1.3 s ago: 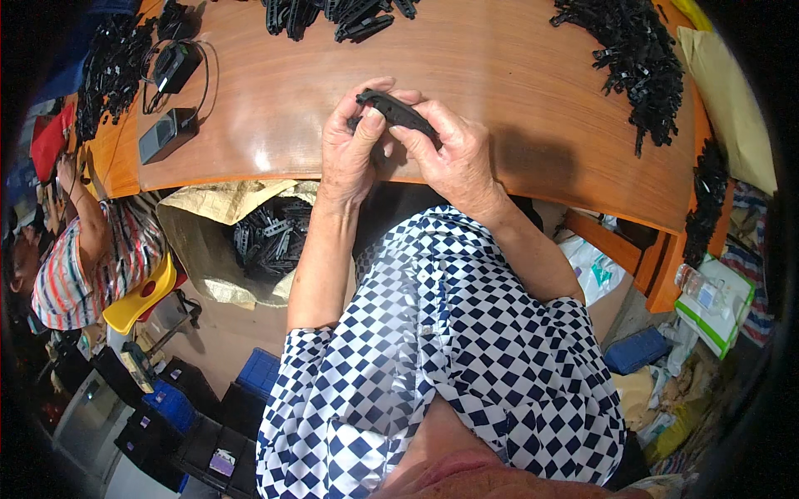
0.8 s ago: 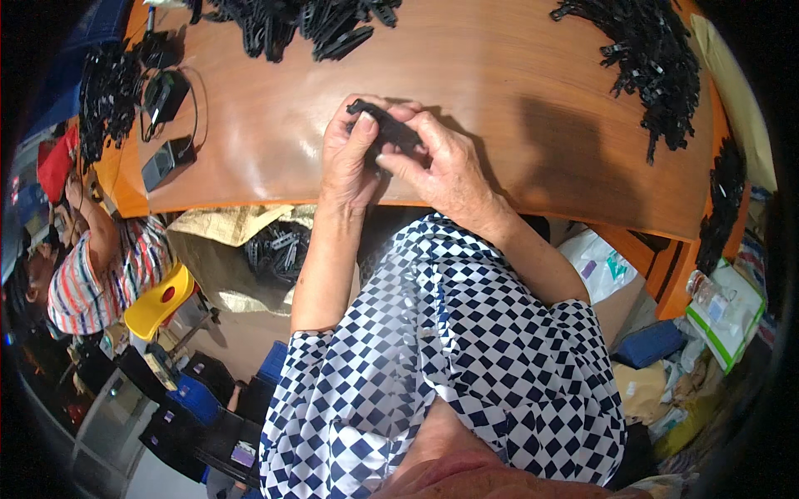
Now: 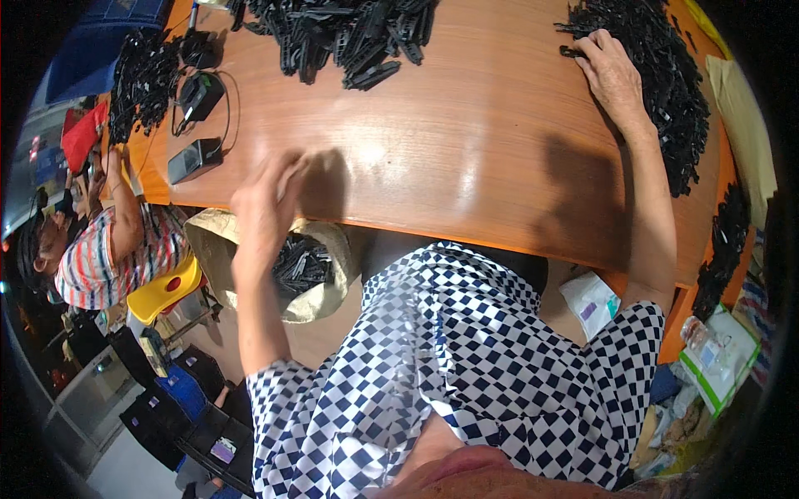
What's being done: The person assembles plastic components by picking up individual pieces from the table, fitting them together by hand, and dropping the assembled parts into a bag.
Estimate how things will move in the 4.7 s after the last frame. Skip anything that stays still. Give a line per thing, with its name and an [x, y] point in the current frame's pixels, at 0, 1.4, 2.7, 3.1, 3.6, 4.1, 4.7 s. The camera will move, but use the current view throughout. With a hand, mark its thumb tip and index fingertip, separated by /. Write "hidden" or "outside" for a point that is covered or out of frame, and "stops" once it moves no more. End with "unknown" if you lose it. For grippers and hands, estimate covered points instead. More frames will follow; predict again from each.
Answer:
small black plastic lever: [573, 52] [405, 110] hidden hidden hidden hidden hidden
black plastic housing: hidden [388, 112] [402, 136] [426, 130] hidden hidden hidden
black plastic housing: hidden hidden hidden hidden hidden [358, 112] [391, 131]
small black plastic lever: hidden hidden hidden hidden [561, 32] [534, 78] [415, 109]
left hand: [301, 172]/[300, 155] [406, 131]/[402, 92] [409, 140]/[404, 120] [426, 134]/[425, 118] [377, 81]/[374, 70] [362, 85]/[357, 81] [418, 119]/[409, 98]
right hand: [583, 56]/[580, 42] [418, 125]/[413, 113] [413, 157]/[416, 141] [431, 152]/[441, 132] [578, 58]/[572, 45] [539, 62]/[527, 49] [433, 124]/[427, 110]

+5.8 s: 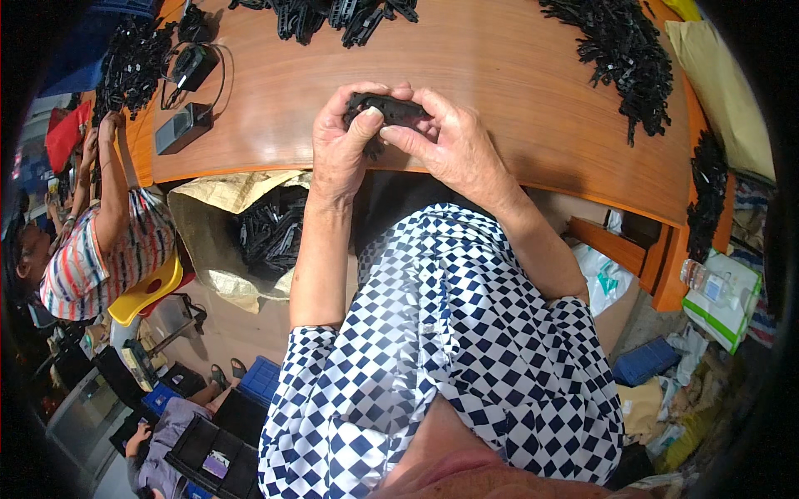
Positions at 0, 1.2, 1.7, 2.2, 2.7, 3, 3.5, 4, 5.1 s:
black plastic housing: hidden hidden hidden [418, 36] [437, 73] [448, 90] [437, 118] [441, 107] [407, 116]
small black plastic lever: hidden hidden hidden hidden [549, 71] [490, 78] [451, 120] hidden hidden
left hand: [378, 114]/[379, 90] [265, 182]/[262, 171] [373, 38]/[380, 23] [398, 34]/[405, 26] [433, 70]/[435, 62] [429, 80]/[448, 76] [440, 91]/[443, 100] [447, 100]/[443, 87] [400, 116]/[402, 99]
right hand: [389, 135]/[398, 104] [647, 96]/[667, 91] [603, 56]/[622, 43] [577, 36]/[569, 28] [560, 58]/[563, 21] [492, 89]/[497, 61] [466, 132]/[459, 119] [448, 121]/[450, 99] [407, 138]/[425, 117]

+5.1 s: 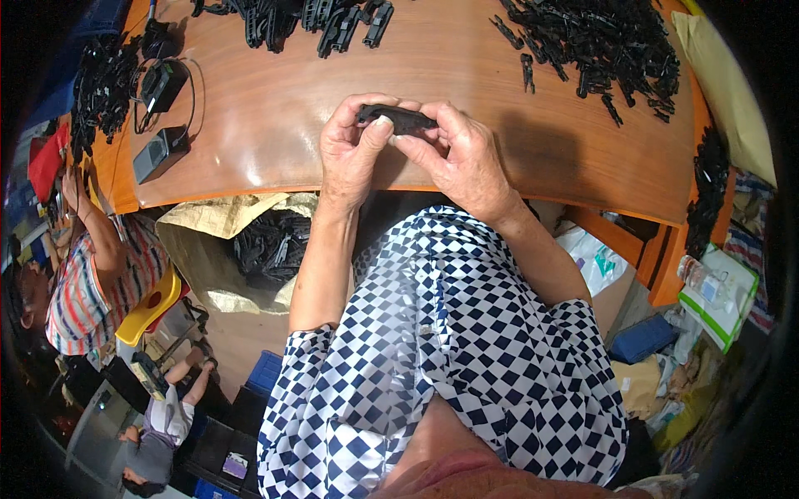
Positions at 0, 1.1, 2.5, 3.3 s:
small black plastic lever: [527, 72] [531, 78] [403, 87] [394, 89]
black plastic housing: hidden [353, 29] [347, 93] [369, 105]
left hand: [389, 120]/[391, 100] [377, 51]/[367, 41] [388, 87]/[380, 66] [407, 89]/[394, 75]
right hand: [397, 141]/[416, 118] [526, 90]/[540, 85] [417, 101]/[412, 83] [413, 108]/[411, 97]

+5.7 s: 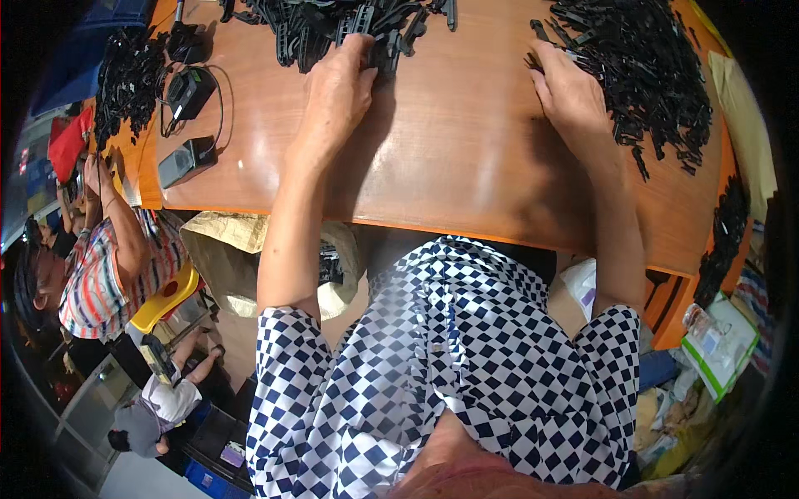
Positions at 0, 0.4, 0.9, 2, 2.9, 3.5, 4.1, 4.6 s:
black plastic housing: [366, 52] [417, 94] [427, 97] [424, 129] [429, 135] [431, 138] hidden hidden
small black plastic lever: [534, 61] [444, 89] [444, 107] hidden hidden hidden hidden hidden
black plastic housing: [392, 56] [392, 56] [392, 56] [392, 56] [392, 56] [392, 56] [414, 65] [389, 89]
small black plastic lever: hidden hidden hidden hidden hidden hidden [550, 31] [466, 92]
left hand: [376, 65]/[367, 41] [426, 113]/[413, 80] [447, 119]/[431, 92] [420, 130]/[424, 110] [419, 135]/[426, 119] [420, 137]/[431, 114] [387, 74]/[419, 59] [382, 88]/[387, 70]
right hand: [541, 72]/[543, 61] [449, 100]/[458, 93] [454, 118]/[460, 118] [423, 152]/[438, 137] [424, 161]/[444, 135] [427, 162]/[439, 137] [551, 42]/[568, 36] [464, 107]/[462, 91]

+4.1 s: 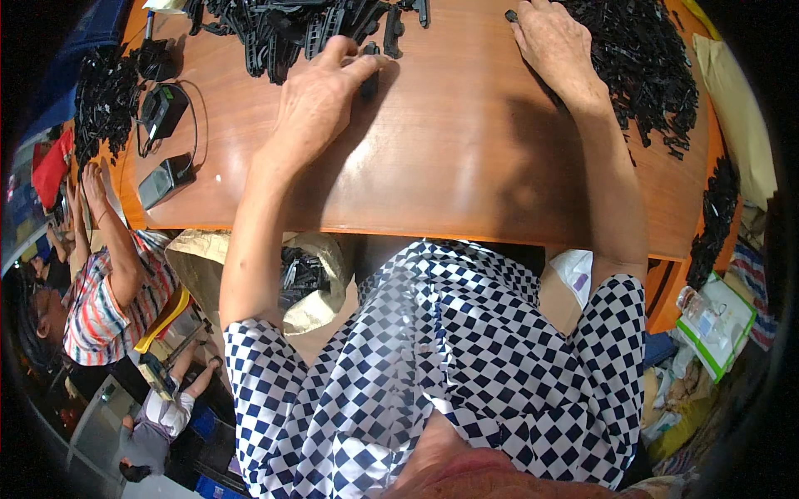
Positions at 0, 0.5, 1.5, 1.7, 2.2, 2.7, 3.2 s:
black plastic housing: [371, 70] [350, 96] [385, 123] [382, 122] [365, 160] [382, 163] [356, 171]
small black plastic lever: [513, 17] [430, 91] [414, 97] [405, 100] hidden hidden hidden
black plastic housing: hidden hidden hidden hidden [395, 121] [397, 121] [366, 132]
left hand: [346, 82]/[377, 63] [345, 96]/[348, 77] [419, 108]/[406, 88] [416, 102]/[404, 83] [378, 121]/[380, 95] [329, 109]/[390, 86] [321, 122]/[345, 110]
right hand: [515, 29]/[533, 21] [428, 106]/[425, 90] [426, 113]/[430, 102] [424, 119]/[427, 106] [386, 153]/[406, 123] [394, 135]/[405, 119] [373, 152]/[386, 131]

